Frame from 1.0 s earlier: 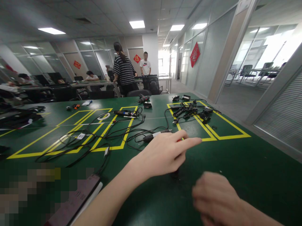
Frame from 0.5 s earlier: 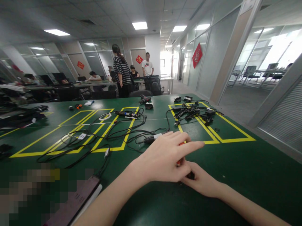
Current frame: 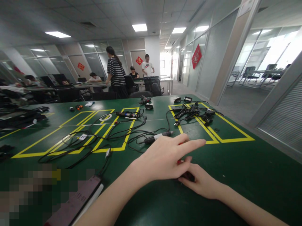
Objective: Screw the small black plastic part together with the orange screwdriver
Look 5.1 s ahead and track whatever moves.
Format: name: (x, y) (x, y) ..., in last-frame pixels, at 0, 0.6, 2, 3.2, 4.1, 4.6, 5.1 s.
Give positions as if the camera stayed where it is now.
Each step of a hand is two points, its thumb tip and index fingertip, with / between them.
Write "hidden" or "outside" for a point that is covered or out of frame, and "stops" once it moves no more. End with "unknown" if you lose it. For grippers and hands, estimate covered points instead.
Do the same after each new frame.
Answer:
orange and black screwdriver: (180, 161) (179, 160) (177, 156) (179, 159) stops
left hand: (186, 156)/(205, 144) (185, 156)/(204, 143) (182, 153)/(200, 139) (186, 153)/(201, 145) (184, 154)/(201, 147) (184, 152)/(201, 145) (185, 154)/(203, 147)
right hand: (181, 179)/(179, 176) (181, 180)/(176, 173) (182, 181)/(177, 174) (184, 182)/(181, 177) (183, 181)/(180, 176) (183, 186)/(181, 177) (183, 183)/(180, 177)

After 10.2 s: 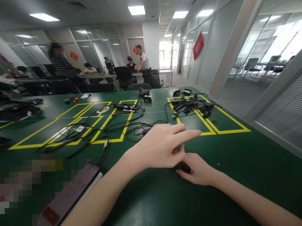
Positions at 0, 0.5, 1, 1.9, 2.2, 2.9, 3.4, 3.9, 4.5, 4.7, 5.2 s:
right hand: (179, 171)/(176, 164) (179, 171)/(176, 164) (179, 171)/(176, 165) (179, 171)/(176, 165) (179, 171)/(177, 165) (176, 168)/(176, 162) (180, 169)/(176, 161) (182, 168)/(182, 168) (180, 169)/(179, 170) (180, 168)/(180, 171) (182, 164)/(180, 165)

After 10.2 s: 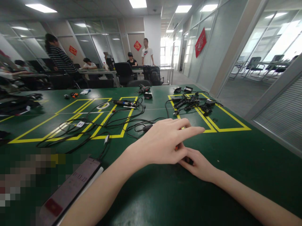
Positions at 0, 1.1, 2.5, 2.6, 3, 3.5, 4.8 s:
left hand: (182, 141)/(201, 132) (184, 141)/(201, 130) (183, 141)/(202, 130) (184, 142)/(202, 129) (186, 144)/(203, 133) (186, 142)/(201, 130) (193, 146)/(175, 143)

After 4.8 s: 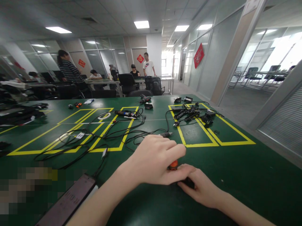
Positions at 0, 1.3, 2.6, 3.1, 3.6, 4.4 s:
orange and black screwdriver: (173, 163) (175, 153) (176, 158) (174, 157) stops
small black plastic part: (187, 182) (181, 178) (180, 177) (180, 176) (180, 176) (177, 174)
left hand: (192, 169)/(173, 164) (178, 139)/(189, 153) (187, 150)/(184, 152) (186, 148)/(185, 157) (184, 142)/(187, 153) (192, 152)/(183, 149)
right hand: (180, 184)/(176, 179) (181, 184)/(174, 174) (180, 184)/(174, 174) (179, 181)/(174, 174) (179, 182)/(174, 174) (179, 177)/(172, 170)

